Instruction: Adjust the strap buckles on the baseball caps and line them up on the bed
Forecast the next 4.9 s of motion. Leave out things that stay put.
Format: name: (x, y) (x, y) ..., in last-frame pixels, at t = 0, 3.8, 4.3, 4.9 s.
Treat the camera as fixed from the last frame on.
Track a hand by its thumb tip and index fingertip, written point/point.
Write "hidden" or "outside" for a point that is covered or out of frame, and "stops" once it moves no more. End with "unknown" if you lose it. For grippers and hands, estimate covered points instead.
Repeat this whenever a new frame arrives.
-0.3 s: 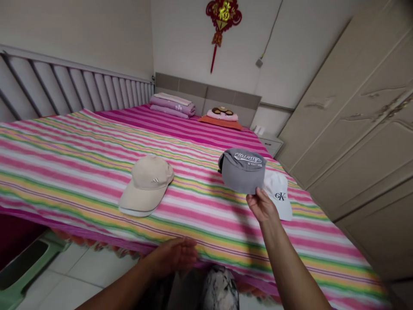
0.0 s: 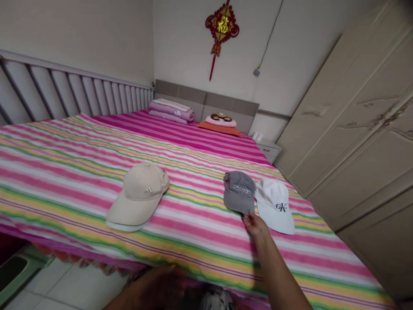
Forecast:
right hand: (252, 203)/(248, 201) (243, 170)/(244, 174) (200, 267)/(202, 278) outside

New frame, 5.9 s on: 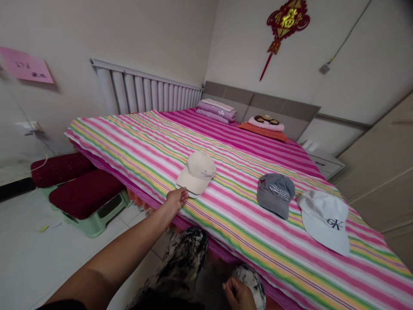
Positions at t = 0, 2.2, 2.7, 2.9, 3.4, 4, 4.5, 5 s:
beige baseball cap: (197, 171) (197, 169) (182, 159) (162, 164) (192, 233) (224, 271) (235, 292) (226, 281)
right hand: (222, 281)/(229, 296) (208, 173)/(209, 172) (186, 167)/(187, 164) (180, 182)/(181, 180) (220, 256)/(209, 241) (266, 246)/(259, 245) (286, 259)/(274, 249) (287, 251)/(272, 247)

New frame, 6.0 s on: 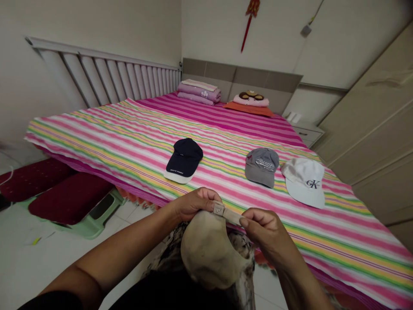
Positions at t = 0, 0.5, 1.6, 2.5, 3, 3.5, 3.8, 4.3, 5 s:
left hand: (217, 209)/(220, 207) (223, 210)/(223, 208) (232, 211)/(228, 211) (231, 214)/(235, 208) (229, 223)/(230, 211) (229, 221)/(229, 211) stops
right hand: (239, 217)/(243, 229) (240, 219)/(242, 229) (240, 215)/(243, 224) (241, 211)/(243, 219) (238, 216)/(237, 222) (234, 212)/(237, 221) (233, 214)/(237, 223) stops

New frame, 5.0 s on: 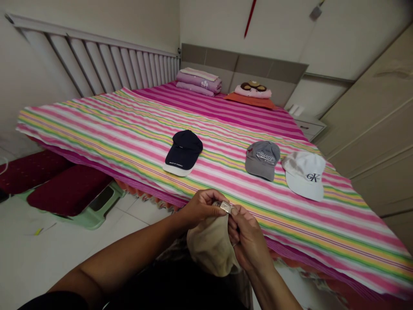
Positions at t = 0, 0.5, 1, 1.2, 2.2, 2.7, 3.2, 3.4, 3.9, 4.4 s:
beige baseball cap: (212, 244) (211, 244) (212, 244) (211, 245) (210, 244) (209, 243) (208, 243) (208, 244) (218, 258) (221, 257)
left hand: (226, 213)/(226, 202) (222, 209)/(221, 202) (222, 211)/(221, 203) (223, 212)/(222, 204) (221, 209)/(223, 203) (221, 212)/(220, 206) (221, 210)/(219, 205) (221, 209)/(220, 204) (225, 221)/(226, 211) (232, 221)/(232, 212)
right hand: (232, 206)/(234, 217) (230, 208)/(232, 210) (229, 214)/(228, 210) (227, 213)/(229, 214) (226, 210)/(228, 211) (226, 210)/(228, 211) (225, 209)/(229, 217) (225, 208)/(229, 217) (231, 213)/(237, 220) (240, 219)/(244, 230)

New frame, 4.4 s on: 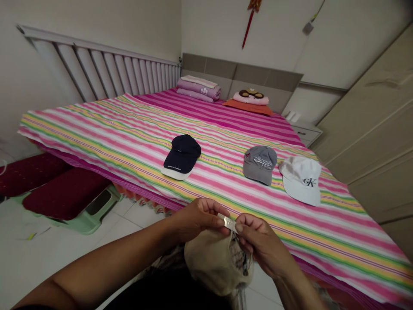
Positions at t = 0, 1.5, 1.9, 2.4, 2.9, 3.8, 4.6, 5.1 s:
beige baseball cap: (216, 260) (215, 255) (215, 253) (217, 250) (219, 249) (226, 258) stops
left hand: (227, 223)/(228, 215) (229, 220)/(232, 214) (229, 223)/(233, 214) (232, 222)/(229, 219) (230, 208)/(227, 207) (229, 206)/(223, 208) (231, 214)/(226, 213) (235, 207)/(233, 215)
right hand: (235, 221)/(239, 233) (236, 222)/(238, 232) (236, 223)/(238, 231) (238, 220)/(243, 229) (248, 218)/(238, 227) (254, 222)/(240, 218) (233, 219)/(231, 223) (233, 219)/(233, 219)

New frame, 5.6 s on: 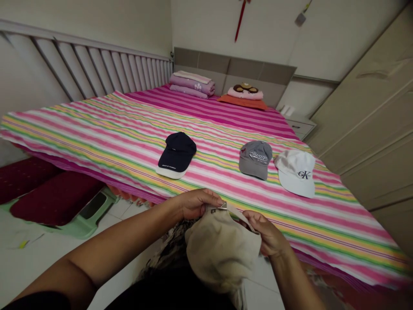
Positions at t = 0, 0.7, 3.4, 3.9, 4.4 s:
beige baseball cap: (222, 248) (222, 240) (197, 194) (202, 196) (212, 185)
left hand: (223, 204)/(222, 208) (218, 194)/(215, 198) unknown
right hand: (250, 215)/(245, 222) (251, 205)/(245, 206) (216, 218)/(211, 204) (221, 219)/(216, 205) (229, 208)/(226, 196)

